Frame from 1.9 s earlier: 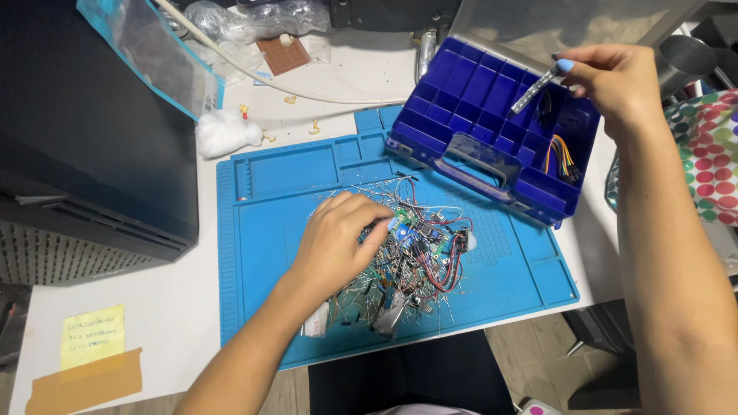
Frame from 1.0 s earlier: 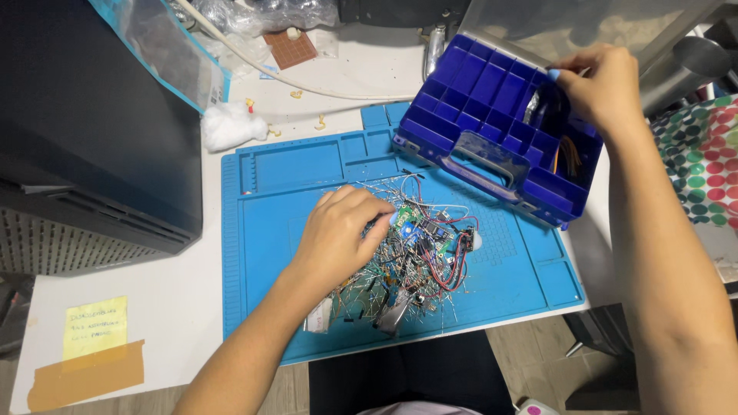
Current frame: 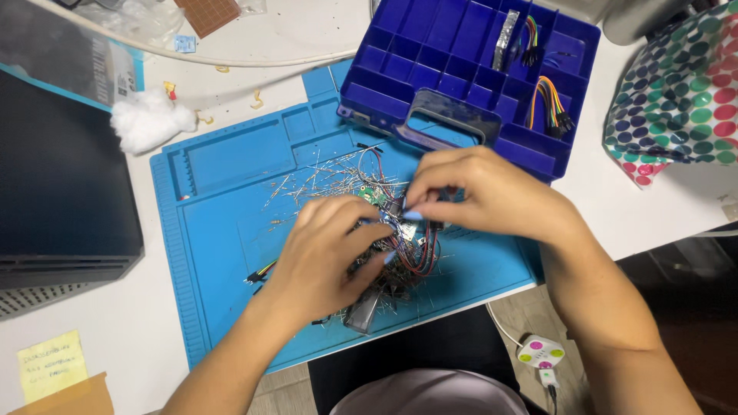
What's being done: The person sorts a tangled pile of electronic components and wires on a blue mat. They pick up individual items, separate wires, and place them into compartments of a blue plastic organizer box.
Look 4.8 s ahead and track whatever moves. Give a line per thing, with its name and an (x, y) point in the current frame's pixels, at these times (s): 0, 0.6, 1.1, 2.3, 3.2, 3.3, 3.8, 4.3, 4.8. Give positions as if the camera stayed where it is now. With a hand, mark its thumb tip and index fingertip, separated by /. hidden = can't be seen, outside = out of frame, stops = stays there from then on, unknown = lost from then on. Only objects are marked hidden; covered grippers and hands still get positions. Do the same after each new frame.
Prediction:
thin purple jumper wire: hidden (399, 226) (379, 210) (367, 206) (369, 200) (368, 200) (377, 200) (372, 201) (372, 207)
left hand: (386, 254)/(391, 233) (394, 245)/(387, 232) (359, 222)/(363, 215) (359, 223)/(364, 221) (349, 223)/(356, 222) (345, 221)/(353, 223) (365, 229)/(364, 227) (363, 225)/(354, 196) (361, 223)/(359, 205)
right hand: (411, 215)/(406, 212) (418, 238)/(418, 238) (397, 214)/(387, 202) (380, 214)/(374, 206) (386, 192)/(379, 190) (386, 185)/(381, 183) (402, 159)/(394, 155) (403, 189)/(388, 177) (396, 210)/(391, 193)

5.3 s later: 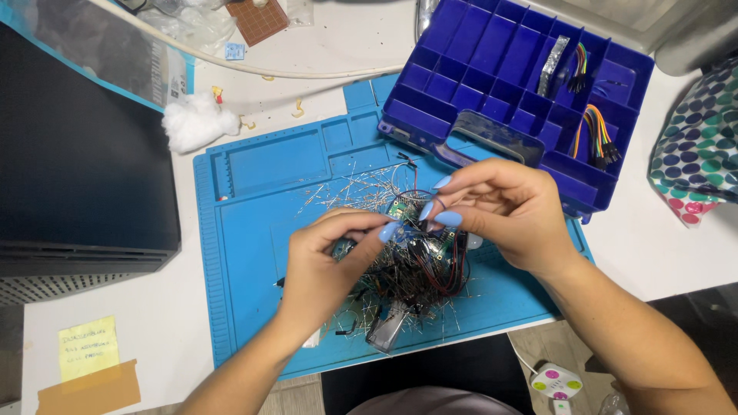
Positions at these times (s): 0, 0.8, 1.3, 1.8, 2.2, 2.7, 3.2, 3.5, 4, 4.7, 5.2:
thin purple jumper wire: (413, 207) (387, 236) (396, 235) (379, 228) (374, 219) (394, 221) (404, 221) (404, 220) (400, 211) (410, 196) (411, 203)
left hand: (391, 233)/(392, 220) (380, 228)/(394, 223) (391, 241)/(397, 230) (352, 212)/(372, 217) (347, 203)/(361, 208) (357, 217)/(370, 219) (373, 234)/(384, 231) (377, 236)/(387, 231) (377, 221)/(384, 217) (389, 198)/(391, 182) (390, 215)/(395, 200)
right hand: (443, 219)/(444, 188) (399, 255)/(386, 263) (406, 235)/(403, 248) (407, 230)/(405, 237) (403, 241)/(410, 247) (431, 213)/(439, 210) (428, 220)/(431, 209) (425, 220)/(424, 200) (426, 216)/(416, 187) (438, 192)/(429, 174) (437, 198)/(426, 187)

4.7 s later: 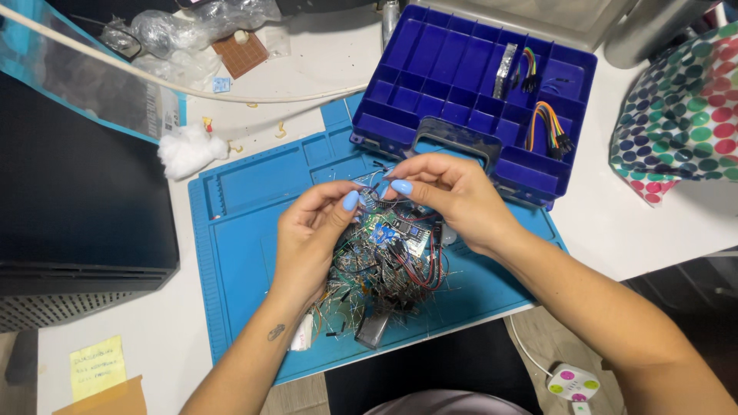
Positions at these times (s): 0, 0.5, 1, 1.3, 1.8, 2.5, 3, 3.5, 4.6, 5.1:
thin purple jumper wire: (372, 194) (376, 201) (377, 217) (376, 219) (377, 223) (384, 214) (389, 210) (392, 213) (381, 213) (385, 215)
left hand: (352, 197)/(356, 184) (356, 212)/(362, 200) (358, 213)/(365, 203) (358, 213)/(363, 204) (364, 217)/(367, 208) (375, 220)/(378, 206) (374, 218)/(377, 207) (375, 224)/(386, 219) (369, 219)/(377, 219) (370, 218)/(377, 218)
right hand: (396, 188)/(388, 173) (398, 195)/(389, 185) (394, 213)/(382, 205) (388, 231)/(376, 187) (383, 217)/(380, 215) (390, 207)/(391, 197) (402, 198)/(399, 192) (400, 198)/(397, 192) (386, 207)/(381, 204) (394, 207)/(387, 199)

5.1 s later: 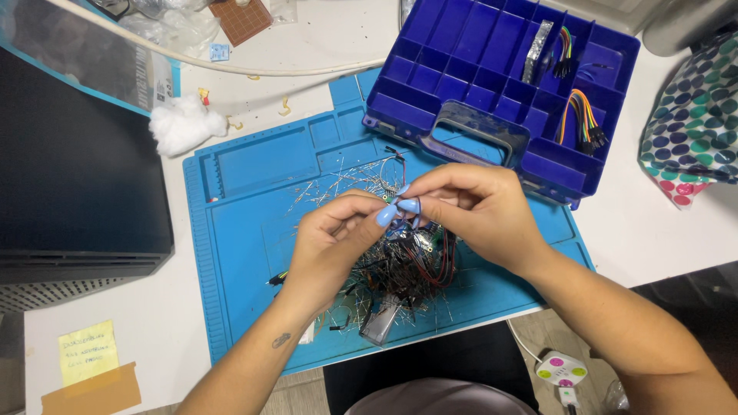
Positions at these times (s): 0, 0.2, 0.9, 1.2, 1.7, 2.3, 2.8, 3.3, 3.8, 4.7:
left hand: (387, 212)/(395, 212) (385, 212)/(395, 211) (381, 210)/(382, 196) (385, 211)/(384, 198) (381, 211)/(382, 197) (375, 209)/(375, 195) (392, 219)/(391, 206) (384, 213)/(384, 200) (387, 215)/(385, 202) (390, 214)/(395, 198)
right hand: (414, 201)/(408, 191) (416, 205)/(411, 193) (412, 204)/(412, 191) (429, 190)/(430, 175) (425, 177)/(423, 169) (423, 189)/(414, 187) (415, 204)/(416, 191) (416, 207)/(412, 192) (416, 207)/(419, 178) (416, 201)/(411, 192)

